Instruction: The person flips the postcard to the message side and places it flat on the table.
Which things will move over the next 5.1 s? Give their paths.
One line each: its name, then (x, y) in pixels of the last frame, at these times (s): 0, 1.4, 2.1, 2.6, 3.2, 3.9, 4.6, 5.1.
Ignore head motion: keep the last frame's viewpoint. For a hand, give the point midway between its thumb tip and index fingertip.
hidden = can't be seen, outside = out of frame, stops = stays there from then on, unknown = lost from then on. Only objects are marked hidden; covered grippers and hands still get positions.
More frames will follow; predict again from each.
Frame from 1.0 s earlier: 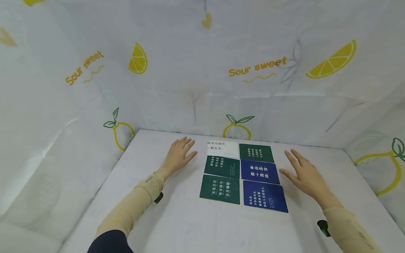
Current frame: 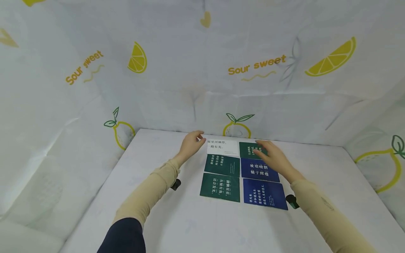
white postcard with dark text: (223, 147) (223, 147) (223, 147) (221, 144) (224, 139) (225, 139) (225, 141) (223, 146)
left hand: (209, 136) (215, 144) (215, 145) (214, 141) (214, 135) (218, 139) (217, 144) (215, 149)
right hand: (260, 147) (245, 147) (244, 148) (243, 146) (244, 140) (245, 144) (244, 147) (240, 156)

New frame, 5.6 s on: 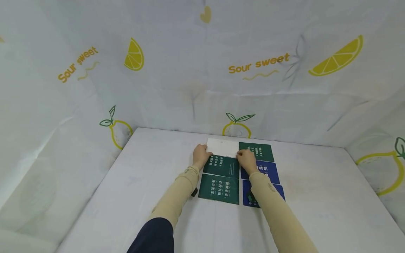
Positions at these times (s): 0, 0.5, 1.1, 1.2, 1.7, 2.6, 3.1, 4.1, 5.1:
dark green postcard: (256, 152) (256, 152) (256, 152) (256, 152) (256, 152) (256, 153) (257, 150) (255, 145) (254, 143)
left hand: (214, 150) (214, 150) (219, 148) (224, 148) (244, 148) (247, 147) (245, 145) (243, 140) (242, 142)
right hand: (242, 154) (243, 154) (257, 149) (262, 149) (278, 153) (282, 155) (280, 152) (279, 146) (277, 145)

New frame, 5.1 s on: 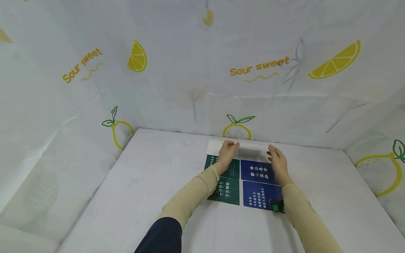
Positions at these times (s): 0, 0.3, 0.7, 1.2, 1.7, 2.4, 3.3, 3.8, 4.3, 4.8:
dark green postcard: (254, 144) (255, 146) (254, 147) (256, 151) stops
left hand: (242, 144) (244, 145) (245, 147) (245, 151) (247, 160) (250, 158) (249, 155) (245, 152) (232, 151) (224, 159)
right hand: (277, 146) (278, 148) (277, 152) (279, 155) (279, 156) (279, 158) (278, 158) (267, 154) (251, 156) (244, 163)

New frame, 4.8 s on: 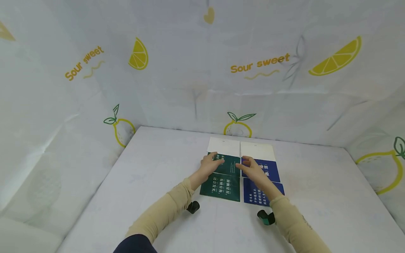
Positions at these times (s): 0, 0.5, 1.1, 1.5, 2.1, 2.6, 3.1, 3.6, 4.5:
teal green postcard: (224, 164) (225, 164) (224, 165) (224, 163) (225, 162) (225, 161) (225, 160) (225, 157) (225, 152)
left hand: (225, 156) (218, 160) (213, 159) (212, 162) (211, 163) (211, 160) (210, 157) (210, 153) (211, 152)

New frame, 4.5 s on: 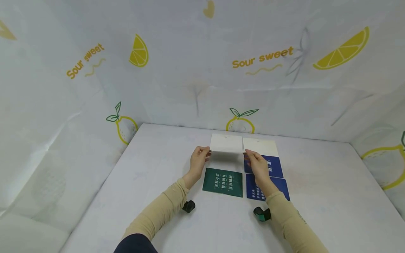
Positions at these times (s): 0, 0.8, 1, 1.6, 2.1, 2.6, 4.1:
teal green postcard: (227, 149) (226, 148) (226, 149) (224, 156) (224, 158) (225, 159) (222, 158)
left hand: (213, 149) (214, 153) (214, 152) (213, 158) (214, 161) (215, 162) (240, 159)
right hand: (253, 151) (250, 151) (248, 153) (246, 161) (245, 163) (244, 165) (264, 162)

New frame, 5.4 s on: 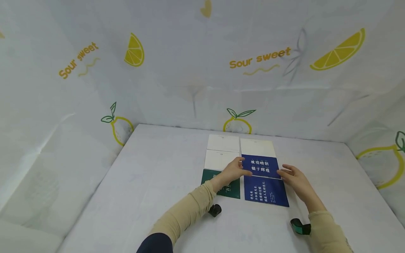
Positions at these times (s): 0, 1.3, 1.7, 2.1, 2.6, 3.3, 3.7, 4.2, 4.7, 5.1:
left hand: (254, 167) (246, 163) (246, 161) (247, 159) (248, 158) (251, 161) (251, 163) (249, 163) stops

